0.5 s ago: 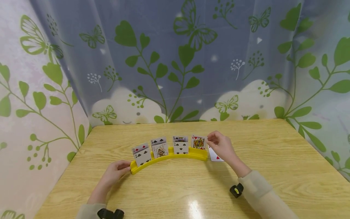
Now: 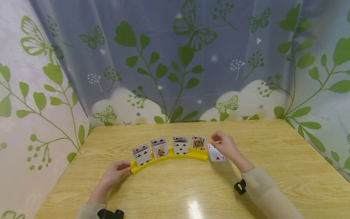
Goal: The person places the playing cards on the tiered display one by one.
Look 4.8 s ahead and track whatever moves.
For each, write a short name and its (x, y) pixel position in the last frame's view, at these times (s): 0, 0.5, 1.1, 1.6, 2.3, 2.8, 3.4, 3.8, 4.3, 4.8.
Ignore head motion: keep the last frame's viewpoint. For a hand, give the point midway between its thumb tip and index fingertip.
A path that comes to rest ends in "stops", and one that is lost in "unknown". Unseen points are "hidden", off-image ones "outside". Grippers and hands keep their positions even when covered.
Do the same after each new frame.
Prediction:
two of hearts playing card: (217, 153) (217, 153) (217, 153) (217, 153) (216, 154) (217, 154) (218, 151) (218, 152) (210, 151) (201, 150)
right hand: (209, 138) (213, 139) (216, 142) (217, 145) (216, 148) (218, 147) (223, 141) (224, 143) (218, 144) (209, 144)

